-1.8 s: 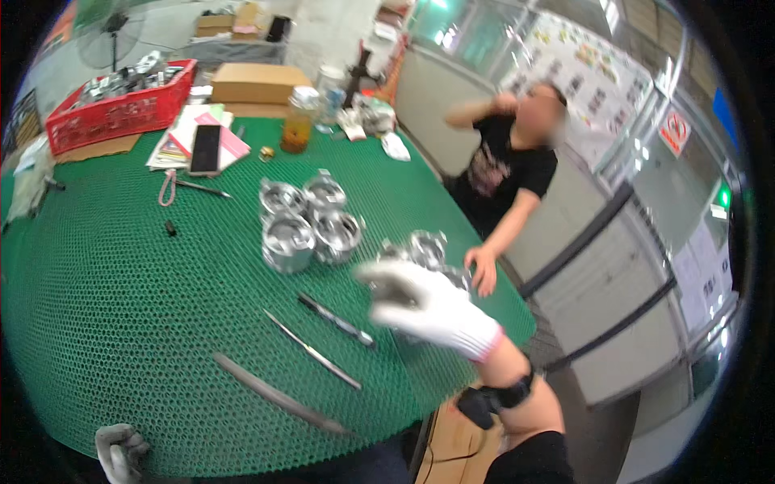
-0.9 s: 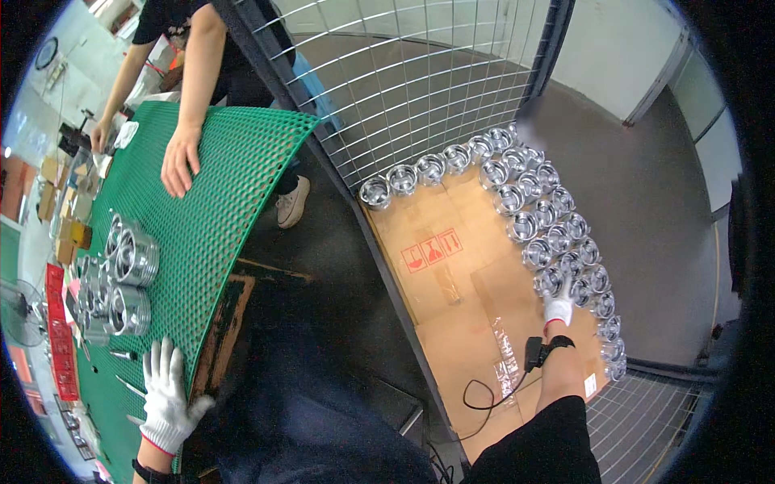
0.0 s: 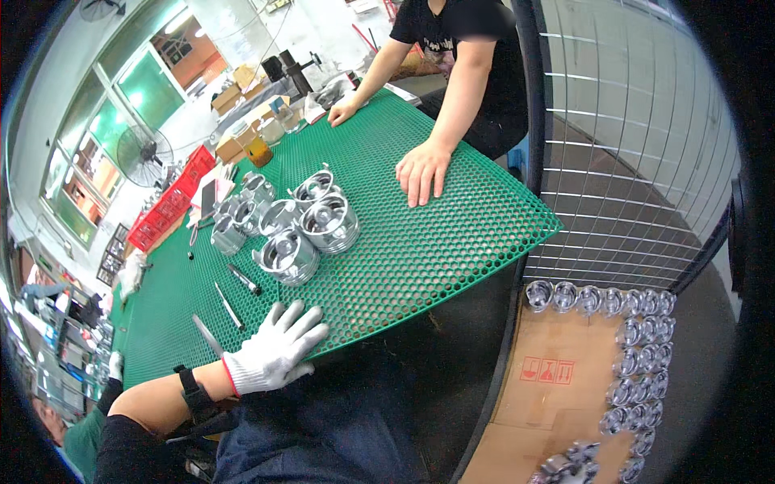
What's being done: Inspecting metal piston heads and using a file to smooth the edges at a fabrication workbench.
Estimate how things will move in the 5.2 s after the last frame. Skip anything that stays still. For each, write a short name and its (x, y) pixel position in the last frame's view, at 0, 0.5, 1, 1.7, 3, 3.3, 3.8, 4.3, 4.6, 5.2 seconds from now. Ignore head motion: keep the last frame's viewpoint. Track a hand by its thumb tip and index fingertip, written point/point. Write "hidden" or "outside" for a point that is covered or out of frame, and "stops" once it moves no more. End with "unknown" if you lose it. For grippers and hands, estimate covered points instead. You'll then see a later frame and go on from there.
bunch of four metal pistons: (569, 466) (523, 418) (436, 236) (389, 162) (397, 161) stops
bunch of metal pistons: hidden hidden hidden hidden (617, 408) (578, 424) (525, 351) (455, 229) (390, 254) (440, 202)
left hand: (308, 370)/(323, 327) (320, 369)/(336, 327) (327, 366)/(340, 329) (307, 369)/(326, 333) (295, 372)/(312, 340) (309, 362)/(329, 334) (312, 359)/(336, 328) (322, 360)/(337, 327) (308, 391)/(318, 366) (334, 378)/(370, 358)
right hand: (568, 470)/(582, 460) (533, 446)/(535, 430) (442, 245)/(437, 227) (437, 166)/(423, 134) (616, 412)/(626, 398) (577, 434)/(586, 416) (542, 392)/(532, 362) (454, 250)/(426, 221) (333, 277)/(314, 266) (556, 359)/(560, 338)

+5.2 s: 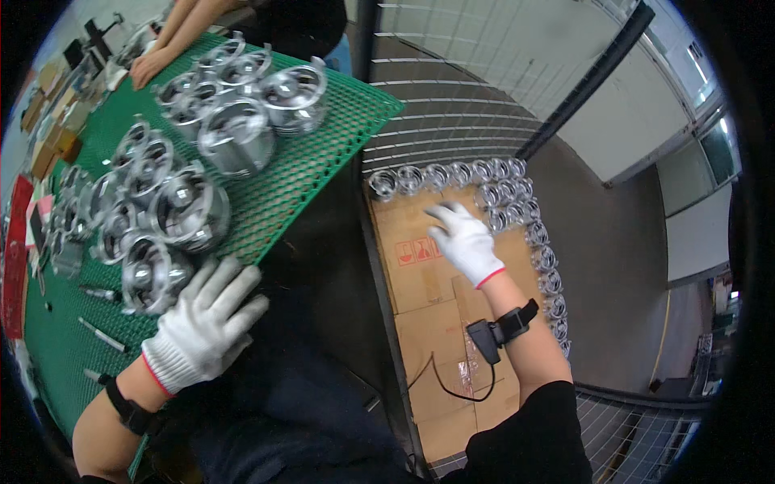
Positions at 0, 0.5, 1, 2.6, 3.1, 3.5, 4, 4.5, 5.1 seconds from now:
cluster of four shiny pistons: (506, 203) (504, 205) (501, 209) (456, 244) (390, 365) outside hidden hidden hidden
silver metal piston: hidden hidden hidden hidden hidden hidden hidden (94, 429) (117, 482)
thin metal deburring file: (103, 335) (103, 335) (103, 335) (103, 335) (103, 335) (103, 335) (103, 335) (103, 335) (90, 327)
left hand: (240, 345)/(261, 302) (224, 378)/(229, 335) (205, 399)/(208, 371) (244, 361)/(256, 323) (250, 413)/(241, 382) outside outside outside/(108, 463) outside/(107, 464)
right hand: (435, 230)/(430, 211) (498, 229)/(501, 214) (507, 220)/(497, 203) (464, 252)/(460, 241) (428, 363)/(409, 355) outside (78, 417)/(77, 420) (109, 442)/(107, 433) (103, 319)/(87, 309)

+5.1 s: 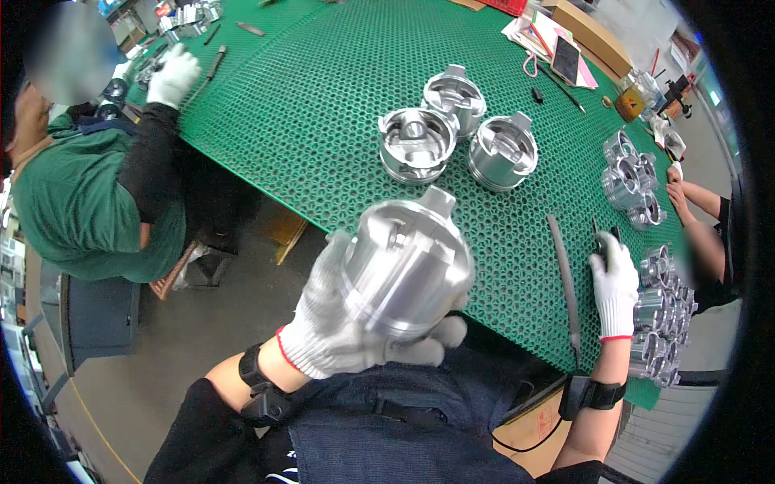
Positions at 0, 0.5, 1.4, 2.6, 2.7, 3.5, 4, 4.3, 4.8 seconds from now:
silver metal piston: (406, 266) (425, 253) (519, 377) (466, 409) (468, 409) (466, 370) (463, 377) (449, 363) (295, 135)
thin metal deburring file: (598, 242) (610, 323) (581, 359) (491, 413) (501, 417) (510, 384) (508, 390) (595, 376) hidden
left hand: (335, 217)/(445, 247) (413, 314)/(400, 209) (485, 331)/(478, 279) (439, 433)/(493, 367) (435, 426)/(494, 425) (448, 348)/(460, 351) (437, 412)/(480, 382) (437, 424)/(461, 347) (309, 151)/(276, 120)
right hand: (598, 257)/(605, 233) (609, 310)/(614, 285) (560, 371)/(523, 338) (508, 423)/(487, 400) (517, 412)/(481, 403) (536, 399)/(528, 372) (528, 394)/(495, 387) (604, 373)/(587, 354) unknown

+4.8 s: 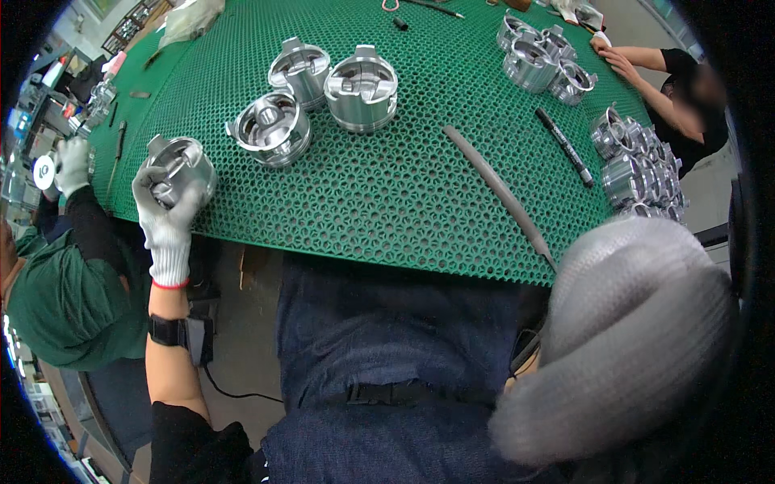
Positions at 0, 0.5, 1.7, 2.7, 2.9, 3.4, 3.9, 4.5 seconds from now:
silver metal piston: (271, 128) (271, 128) (271, 128) (268, 127) (335, 172) (467, 289) (357, 282) (333, 308)
thin metal deburring file: hidden hidden hidden (256, 155) (325, 192) (501, 294) (557, 254) (433, 324)
left hand: (195, 180)/(162, 169) (186, 176)/(153, 163) outside (58, 402)/(39, 356) (154, 296)/(158, 253) (301, 278)/(347, 251) (275, 255)/(377, 253) (307, 351)/(348, 289)

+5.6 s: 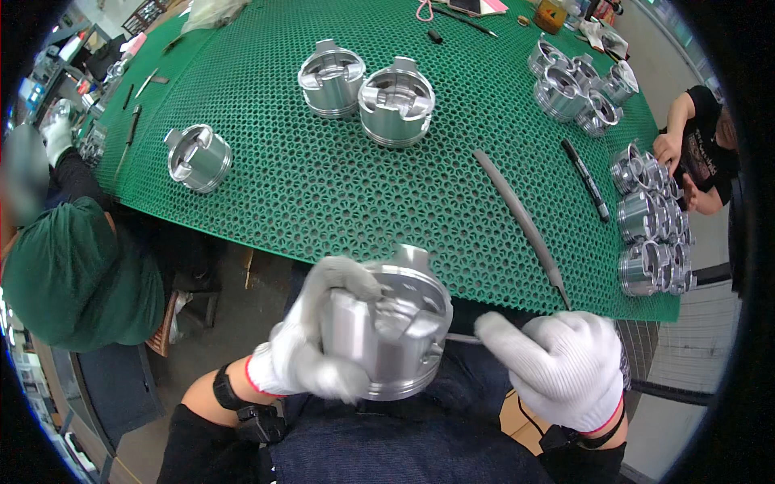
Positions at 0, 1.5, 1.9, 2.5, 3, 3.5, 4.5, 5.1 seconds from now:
silver metal piston: (387, 329) (207, 113) stops
silver metal piston: (332, 80) (332, 80) (330, 83) (328, 252) (375, 369) (382, 373) (384, 358) (372, 356)
thin metal deburring file: (467, 339) (524, 261) (527, 259) (546, 276) (454, 366) (462, 371) (466, 364) (485, 308)
left hand: (369, 387)/(387, 278) (232, 135)/(209, 90) (327, 115)/(324, 93) (248, 241)/(361, 227) (296, 357)/(382, 332) (384, 403)/(374, 367) (390, 414)/(389, 322) (384, 394)/(372, 331)
right hand: (520, 347)/(495, 319) (522, 270)/(508, 256) (525, 269)/(507, 251) (557, 258)/(537, 218) (501, 371)/(472, 345) (489, 363)/(453, 350) (495, 372)/(469, 344) (494, 321)/(474, 308)

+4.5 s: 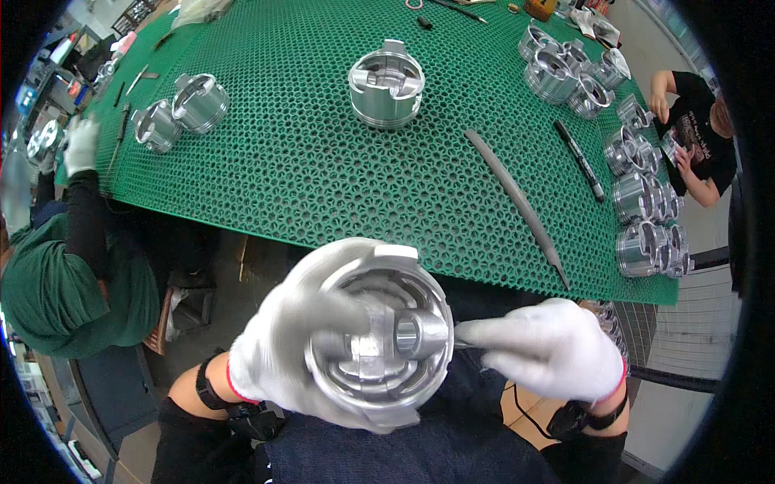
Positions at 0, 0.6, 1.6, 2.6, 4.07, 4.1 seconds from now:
silver metal piston: (380, 336) (361, 334) (242, 104) stops
silver metal piston: (386, 87) (386, 87) (386, 87) (349, 310) (386, 317) (387, 321)
thin metal deburring file: (466, 344) (482, 288) (496, 280) (435, 318) (469, 323) (468, 330)
left hand: (389, 396)/(384, 297) (382, 377)/(366, 303) (278, 144)/(260, 101) (273, 287)/(368, 283) (313, 313)/(391, 281) (323, 332)/(387, 285)
right hand: (496, 351)/(468, 323) (492, 301)/(471, 289) (500, 288)/(481, 272) (495, 316)/(461, 296) (524, 341)/(496, 312) (525, 342)/(496, 313)

